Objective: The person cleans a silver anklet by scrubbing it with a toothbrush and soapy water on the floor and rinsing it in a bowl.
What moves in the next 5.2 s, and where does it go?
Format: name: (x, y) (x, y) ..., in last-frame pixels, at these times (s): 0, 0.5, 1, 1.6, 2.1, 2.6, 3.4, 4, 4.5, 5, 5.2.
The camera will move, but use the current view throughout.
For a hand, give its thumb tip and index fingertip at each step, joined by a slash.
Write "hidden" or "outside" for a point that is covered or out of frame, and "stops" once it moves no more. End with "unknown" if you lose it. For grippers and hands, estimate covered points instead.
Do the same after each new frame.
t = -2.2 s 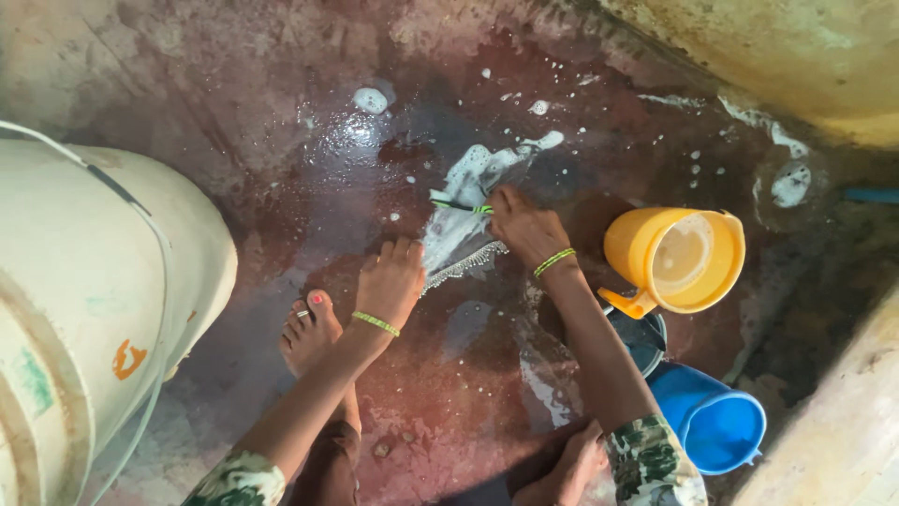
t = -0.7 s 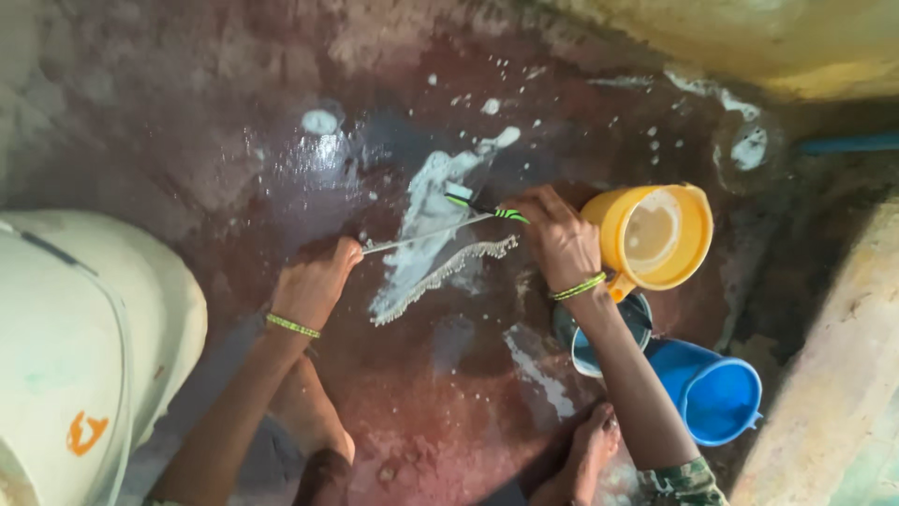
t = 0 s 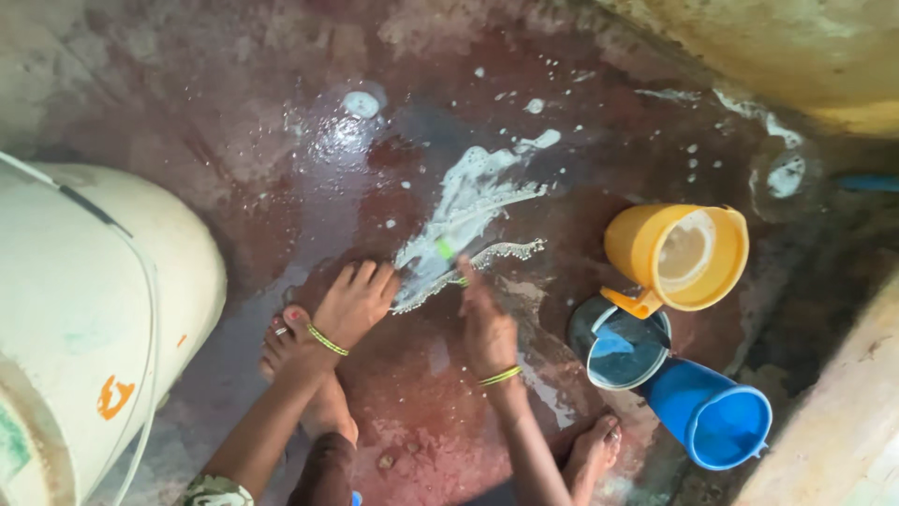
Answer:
green and black toothbrush: (461, 274) (427, 295) (452, 280) (456, 286) (422, 306) (487, 266) (451, 283) (475, 308) (482, 308) (456, 282) (457, 278)
silver anklet: (469, 214) (460, 218) (461, 218) (465, 222) (461, 227) (463, 220) (460, 222) (463, 227) (447, 209) (442, 196) (446, 199)
left hand: (378, 296)/(387, 277) (378, 305)/(377, 280) (376, 307)/(375, 285) (372, 316)/(377, 289) (370, 315)/(377, 288) (374, 320)/(382, 289) (367, 310)/(376, 283) (388, 284)/(405, 254) (388, 246)/(415, 227) stops
right hand: (477, 297)/(468, 259) (449, 324)/(424, 283) (452, 317)/(446, 262) (449, 321)/(454, 273) (440, 317)/(407, 294) (485, 301)/(469, 265) (466, 305)/(445, 265) (477, 326)/(475, 289) (480, 331)/(481, 287) (449, 308)/(459, 256) (456, 299)/(458, 251)

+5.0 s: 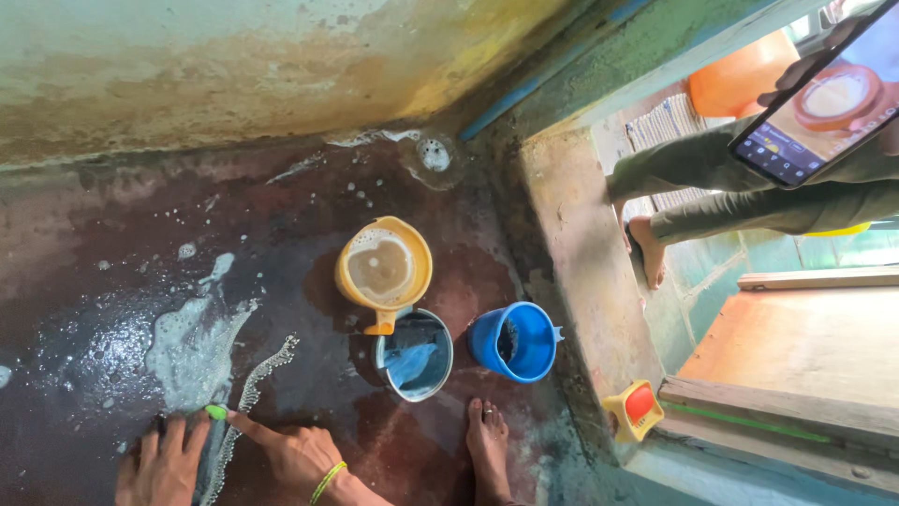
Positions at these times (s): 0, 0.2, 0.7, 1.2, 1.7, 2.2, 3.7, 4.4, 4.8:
green and black toothbrush: (256, 430) (250, 428) (244, 430) (272, 421) (282, 415) (278, 389) (252, 434) (304, 399) (294, 405)
silver anklet: (215, 363) (217, 363) (216, 365) (239, 364) (239, 375) (237, 378) (246, 390) (246, 400) (254, 395)
left hand: (189, 455)/(203, 411) (189, 452)/(203, 414) (188, 448)/(195, 421) (210, 463)/(213, 428) (212, 481)/(208, 448) (215, 492)/(206, 444) (219, 483)/(209, 437) (213, 492)/(206, 445) (233, 460)/(227, 411)
right hand: (271, 455)/(234, 410) (270, 442)/(226, 409) (259, 458)/(219, 412) (293, 440)/(267, 421) (310, 429)/(259, 404) (306, 389)/(255, 377) (293, 430)/(226, 431) (323, 412)/(291, 382) (320, 422)/(278, 391)

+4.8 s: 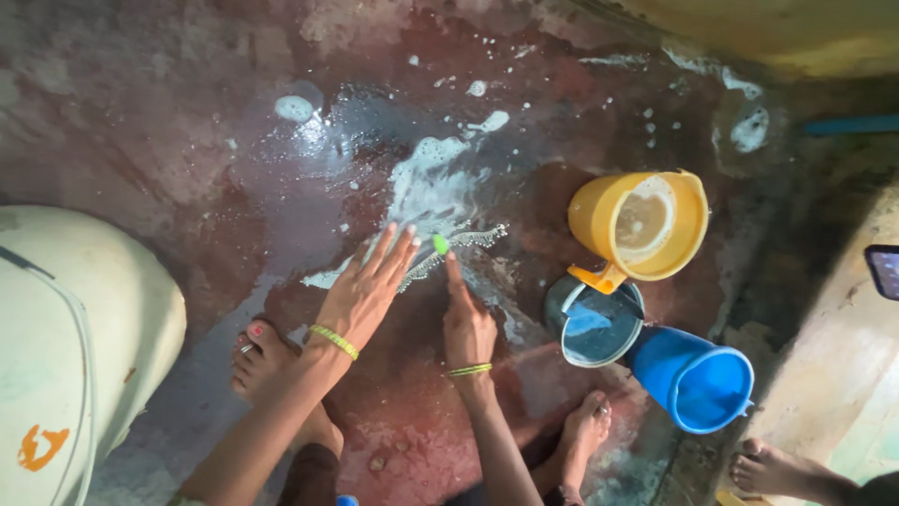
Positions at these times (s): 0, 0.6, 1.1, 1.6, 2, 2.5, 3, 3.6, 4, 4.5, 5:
green and black toothbrush: (455, 278) (462, 263) (467, 223) (482, 220) (522, 232) (525, 232) (540, 227) (499, 280) (641, 382) (629, 359) (582, 341)
silver anklet: (428, 245) (431, 239) (412, 249) (408, 251) (420, 248) (430, 248) (438, 257) (400, 228) stops
left hand: (384, 283)/(406, 242) (383, 275)/(405, 235) (338, 294)/(349, 253) (327, 309)/(325, 275) (315, 308)/(324, 280) (340, 281)/(340, 269) (360, 289)/(347, 278) (339, 281)/(334, 250) (408, 313)/(411, 294) (566, 334)/(560, 283) (564, 316)/(562, 272)
right hand: (460, 306)/(455, 259) (467, 293)/(464, 245) (465, 238)/(474, 218) (481, 232)/(490, 224) (502, 254)/(505, 248) (505, 257)/(510, 246) (530, 235)/(525, 229) (501, 324)/(508, 286) (631, 407)/(643, 369) (622, 390)/(627, 362) (578, 361)/(584, 338)

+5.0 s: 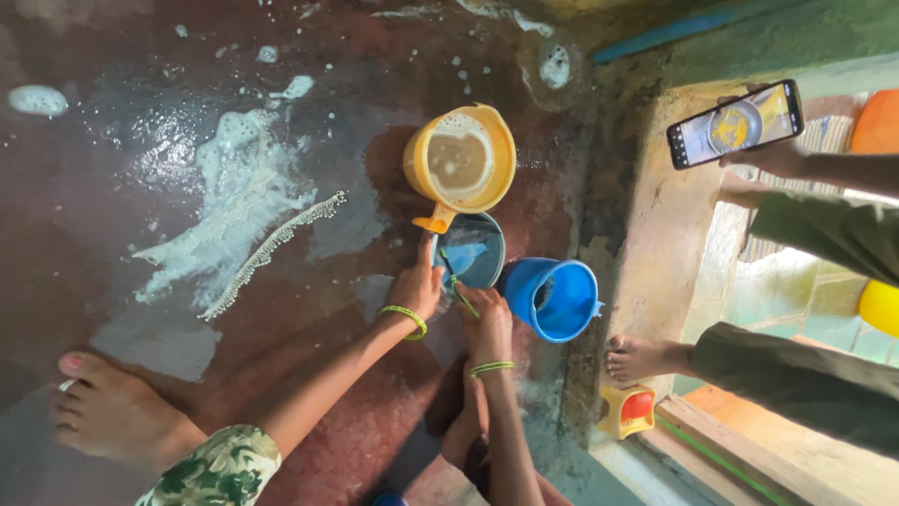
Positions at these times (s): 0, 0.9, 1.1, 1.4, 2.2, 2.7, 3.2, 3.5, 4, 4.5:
green and black toothbrush: (458, 285) (509, 303) (504, 271) (474, 295) (319, 344) (295, 334) (305, 324) (310, 300) (305, 317) (286, 330)
left hand: (442, 269)/(425, 227) (447, 275)/(431, 230) (447, 270)/(431, 222) (451, 269)/(436, 223) (222, 370)/(227, 323) (230, 361)/(225, 323) stops
right hand: (461, 305)/(458, 282) (504, 316)/(494, 292) (512, 294)/(505, 266) (488, 323)/(472, 313) (339, 360)/(334, 340) (306, 341)/(311, 329) (327, 332)/(319, 312) (327, 319)/(323, 305) (328, 327)/(318, 320) (304, 339)/(293, 318)

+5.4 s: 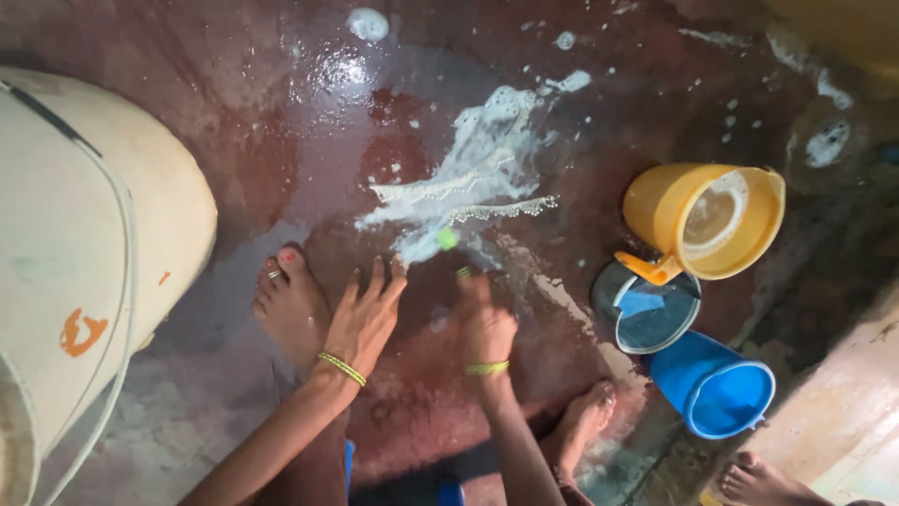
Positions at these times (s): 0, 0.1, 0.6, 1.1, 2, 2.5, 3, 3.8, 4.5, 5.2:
green and black toothbrush: (464, 274) (443, 289) (434, 292) (439, 286) (471, 279) (492, 264) (477, 268) (460, 271) (460, 279) (468, 274)
silver anklet: (475, 214) (473, 214) (473, 213) (473, 212) (480, 218) (478, 213) (474, 211) (468, 203) (463, 204) (460, 196)
left hand: (380, 307)/(390, 271) (377, 314)/(388, 272) (382, 308)/(389, 271) (382, 307)/(389, 273) (399, 297)/(412, 257) (411, 285)/(420, 251) (412, 285)/(418, 254) (415, 286)/(418, 255) (411, 291)/(412, 259) (405, 291)/(410, 261)
right hand: (468, 309)/(467, 280) (459, 302)/(453, 280) (446, 299)/(448, 292) (454, 300)/(454, 278) (476, 290)/(479, 285) (497, 277)/(500, 278) (479, 303)/(481, 274) (468, 278)/(473, 266) (469, 288)/(474, 279) (486, 285)/(479, 264)

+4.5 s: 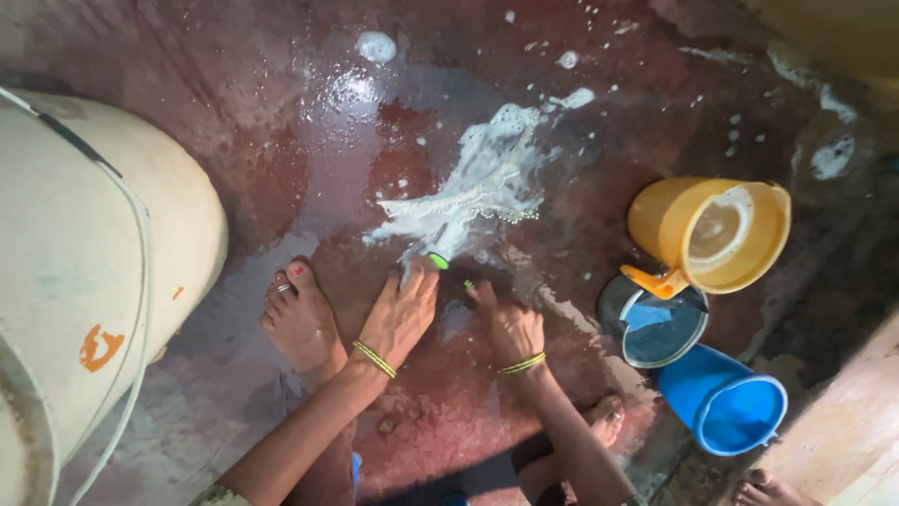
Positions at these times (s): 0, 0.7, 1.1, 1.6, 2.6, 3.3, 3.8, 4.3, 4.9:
green and black toothbrush: (468, 285) (476, 280) (487, 264) (507, 222) (504, 237) (494, 250) (474, 264) (498, 242) (486, 258)
silver anklet: (472, 211) (469, 203) (471, 197) stops
left hand: (420, 296)/(421, 265) (413, 296)/(419, 266) (418, 291)/(421, 264) (421, 291)/(423, 262) (420, 291)/(429, 256) (424, 276)/(429, 246) (425, 279)/(430, 247) (423, 278)/(434, 240) (422, 279)/(434, 239)
right hand: (477, 294)/(482, 285) (494, 292)/(487, 270) (507, 277)/(497, 252) (517, 238)/(526, 237) (511, 249)/(520, 250) (503, 262)/(508, 262) (482, 274)/(491, 271) (507, 255)/(518, 253) (499, 269)/(500, 262)

